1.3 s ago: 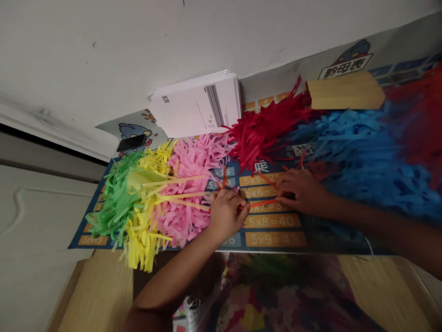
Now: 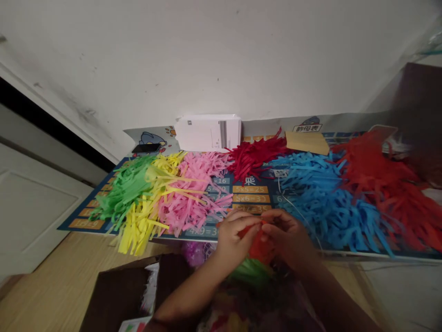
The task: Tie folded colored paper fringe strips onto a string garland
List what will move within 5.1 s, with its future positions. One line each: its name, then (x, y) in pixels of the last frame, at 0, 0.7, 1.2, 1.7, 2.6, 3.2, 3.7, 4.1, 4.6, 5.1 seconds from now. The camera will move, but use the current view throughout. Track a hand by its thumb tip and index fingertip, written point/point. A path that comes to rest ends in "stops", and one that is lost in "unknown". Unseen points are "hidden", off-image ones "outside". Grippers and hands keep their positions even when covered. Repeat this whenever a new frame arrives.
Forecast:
orange paper fringe tassel: (261, 242) (250, 228) (240, 238) (249, 228) (250, 226) (245, 209) (243, 205) (242, 229) (245, 225) (244, 233)
white garland string: (289, 202) (289, 202) (289, 202) (289, 202) (289, 202) (289, 202) (289, 202) (289, 202) (283, 193) (255, 209)
left hand: (259, 224)/(264, 225) (246, 209)/(249, 212) (247, 206)/(248, 211) (256, 217)/(258, 220) (260, 222)/(260, 219) (257, 221)/(264, 221) (251, 216)/(258, 215) (250, 211)/(249, 213) (247, 204)/(249, 200) (247, 208)/(244, 206)
right hand: (260, 227)/(261, 222) (270, 195)/(267, 192) (272, 197)/(270, 198) (264, 217)/(268, 212) (269, 221)/(268, 219) (269, 221)/(264, 220) (263, 218)/(260, 215) (260, 194)/(260, 193) (276, 167)/(276, 172) (254, 213)/(262, 219)

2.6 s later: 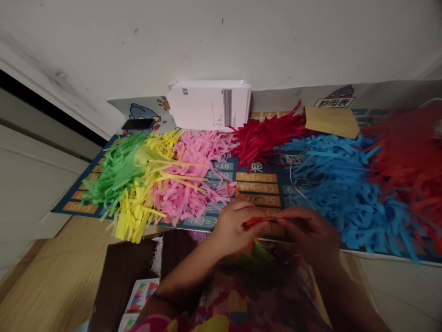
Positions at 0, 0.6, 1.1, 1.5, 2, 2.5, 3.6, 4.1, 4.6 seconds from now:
orange paper fringe tassel: (256, 223) (250, 204) (249, 200) (247, 232) (251, 225) (249, 235) (229, 241) hidden hidden
white garland string: (298, 191) (298, 191) (298, 191) (298, 191) (293, 182) (262, 203) hidden (311, 196) (311, 196)
left hand: (269, 221)/(268, 217) (265, 220)/(273, 221) (258, 213)/(267, 213) (257, 206)/(255, 208) (253, 198)/(255, 192) (255, 207)/(250, 201) (284, 271)/(282, 273) (276, 264)/(282, 266) (274, 268)/(280, 271)
right hand: (278, 219)/(277, 216) (278, 220)/(273, 218) (272, 214)/(268, 212) (269, 186)/(268, 184) (289, 152)/(288, 157) (262, 211)/(271, 217) unknown

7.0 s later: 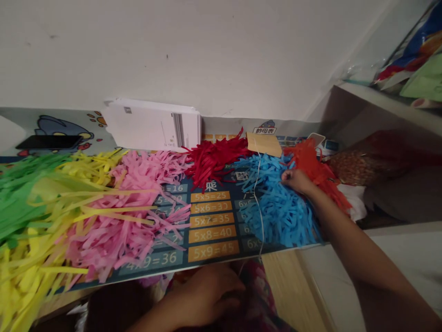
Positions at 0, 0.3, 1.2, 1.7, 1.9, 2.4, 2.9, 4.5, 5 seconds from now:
orange paper fringe tassel: (182, 276) (182, 276) (212, 280) stops
left hand: (239, 305)/(248, 297) (240, 304)/(247, 297) (276, 184)/(276, 178) (281, 175)/(281, 177) (281, 177)/(281, 177) (280, 177)/(281, 179) (280, 177)/(281, 182) (282, 181)/(283, 183) (283, 181)/(285, 184)
right hand: (279, 181)/(282, 181) (284, 178)/(286, 179) (292, 177)/(297, 178) (292, 178)/(296, 178) (293, 178)/(297, 179) (293, 176)/(296, 176) (286, 184)/(285, 185) unknown

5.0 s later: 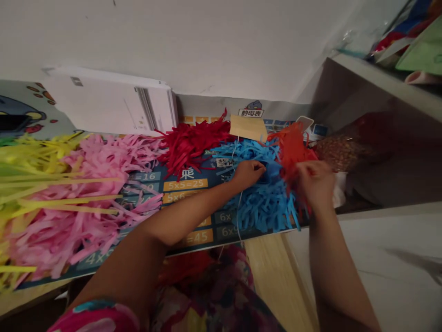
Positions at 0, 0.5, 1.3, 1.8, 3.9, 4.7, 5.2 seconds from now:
blue paper fringe tassel: (272, 171) (270, 169) (337, 115) (257, 124) (192, 217) (189, 210) (190, 210)
left hand: (263, 170)/(265, 172) (262, 168)/(263, 171) (262, 172)/(256, 176) (241, 109)/(239, 85) (173, 232)/(182, 220) (175, 208)/(175, 212) (175, 209)/(173, 213)
right hand: (298, 168)/(296, 168) (274, 173)/(273, 176) (371, 81)/(380, 84) (238, 67)/(253, 75) (232, 245)/(219, 232) (202, 201)/(205, 204) (199, 198)/(204, 200)

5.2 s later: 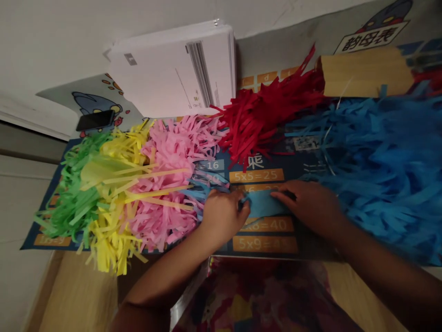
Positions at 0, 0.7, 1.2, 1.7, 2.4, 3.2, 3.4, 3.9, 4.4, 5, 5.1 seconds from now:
blue paper fringe tassel: (261, 203) (267, 204) (270, 200) (266, 199) (261, 196) (263, 193) (262, 192) (262, 197) stops
left hand: (245, 201)/(241, 202) (256, 218)/(250, 215) (249, 212)/(250, 211) (245, 211)/(247, 210) (243, 195)/(238, 199) (254, 200)/(248, 199) (244, 201)/(240, 203) (240, 198)/(238, 197) (240, 195)/(237, 199) (257, 204)/(255, 196) (256, 201)/(256, 194)
right hand: (273, 190)/(277, 191) (287, 216)/(278, 214) (301, 196)/(288, 195) (293, 203)/(288, 206) (279, 190)/(285, 194) (275, 194)/(275, 194) (282, 195)/(281, 200) (285, 196)/(288, 198) (283, 193)/(288, 196) (276, 191)/(278, 195) (275, 190)/(278, 193)

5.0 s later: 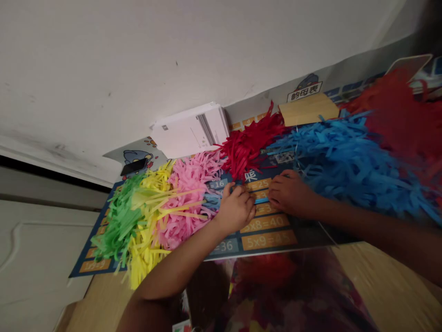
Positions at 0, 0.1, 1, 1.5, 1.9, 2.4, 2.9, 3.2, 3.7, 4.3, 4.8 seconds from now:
blue paper fringe tassel: (261, 200) (261, 200) (260, 201) (258, 202) (258, 200) (288, 266) (269, 274) (260, 253) (248, 259) (263, 257) (273, 263)
white garland string: (326, 232) (326, 232) (326, 232) (326, 232) (326, 232) (326, 232) (326, 232) (326, 232) (324, 212) (307, 183) (304, 178)
left hand: (256, 205)/(254, 201) (255, 204)/(255, 199) (248, 204)/(247, 206) (248, 201)/(247, 201) (258, 205)/(254, 206) (259, 250)/(269, 250) (276, 253)/(280, 249) (266, 234)/(267, 236) (250, 216)/(250, 221) (266, 220)/(262, 220) (283, 228)/(277, 231)
right hand: (269, 193)/(272, 198) (268, 193)/(272, 196) (272, 194)/(273, 195) (271, 196)/(270, 197) (264, 197)/(266, 204) (269, 255)/(269, 251) (273, 245)/(282, 241) (270, 218)/(276, 221) (280, 162)/(282, 165) (269, 210)/(265, 211) (280, 209)/(277, 208)

